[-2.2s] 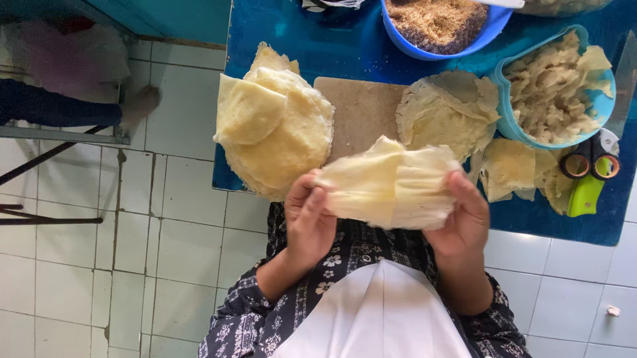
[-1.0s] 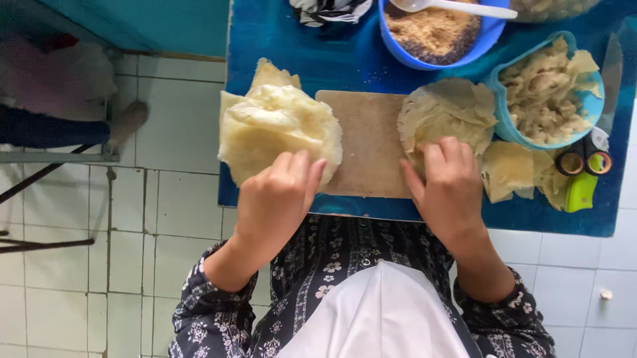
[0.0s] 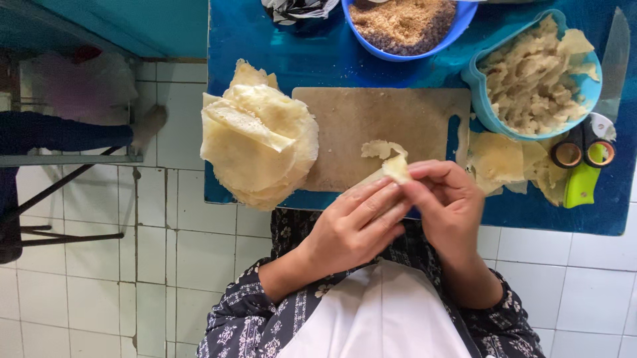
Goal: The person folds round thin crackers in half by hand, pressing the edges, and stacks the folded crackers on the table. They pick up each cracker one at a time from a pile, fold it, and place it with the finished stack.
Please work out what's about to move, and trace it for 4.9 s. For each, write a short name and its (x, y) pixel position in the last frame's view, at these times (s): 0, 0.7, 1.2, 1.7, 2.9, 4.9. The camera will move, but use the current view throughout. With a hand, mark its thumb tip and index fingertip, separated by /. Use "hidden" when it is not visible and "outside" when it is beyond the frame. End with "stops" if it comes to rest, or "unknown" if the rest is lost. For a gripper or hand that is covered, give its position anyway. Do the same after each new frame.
thin ragged pastry wrapper: (388, 164) (372, 153) (361, 159) (375, 172) (372, 174) (224, 132)
left hand: (392, 224)/(400, 202) (355, 170)/(369, 168) (355, 195)/(358, 179) (346, 183)/(351, 164) (267, 185)/(263, 170) (269, 143)/(257, 106)
right hand: (413, 185)/(416, 174) (374, 206)/(374, 197) (354, 189)/(364, 172) (406, 151)/(406, 146) (515, 152)/(507, 153) unknown

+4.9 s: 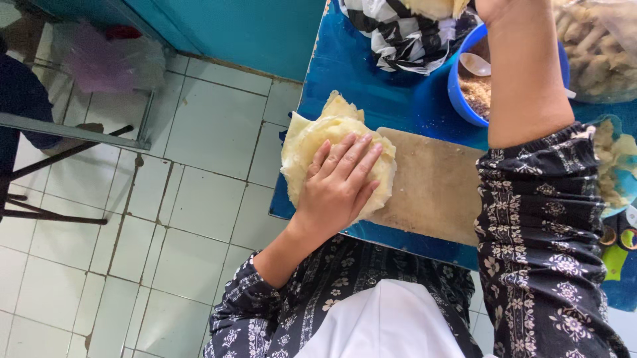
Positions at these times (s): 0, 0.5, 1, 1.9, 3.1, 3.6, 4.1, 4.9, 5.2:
stack of round pastry wrappers: (433, 8) hidden hidden (501, 209) (500, 196) stops
thin round pastry wrapper: hidden hidden hidden hidden (460, 229) (433, 227) (398, 234) (451, 229) (448, 230)
thin round pastry wrapper: hidden hidden hidden hidden hidden (467, 222) (562, 197) (476, 195) (476, 195)

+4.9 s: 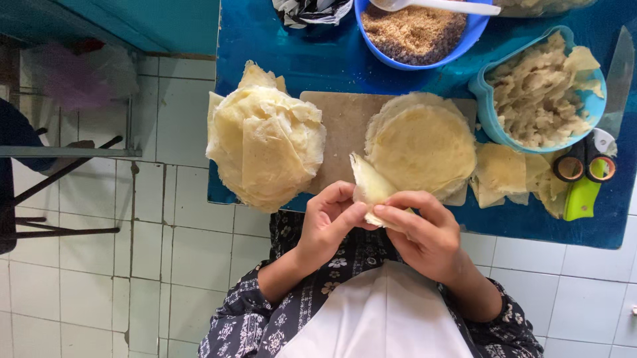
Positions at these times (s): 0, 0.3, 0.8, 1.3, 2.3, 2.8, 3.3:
thin round pastry wrapper: (372, 189) (367, 190) (364, 189) (366, 185) (365, 195) (318, 215) (234, 210)
thin round pastry wrapper: hidden hidden hidden hidden hidden (385, 213) (469, 154)
left hand: (362, 208)/(369, 196) (359, 206)/(368, 198) (357, 207)/(364, 202) (370, 213)/(371, 204) (369, 214)/(362, 191) (285, 206)/(297, 190) (228, 168)/(224, 166)
right hand: (386, 220)/(380, 207) (380, 236)/(388, 202) (384, 218)/(383, 208) (380, 214)/(388, 203) (381, 201)/(382, 196) (421, 184)/(411, 178) (515, 160)/(510, 146)

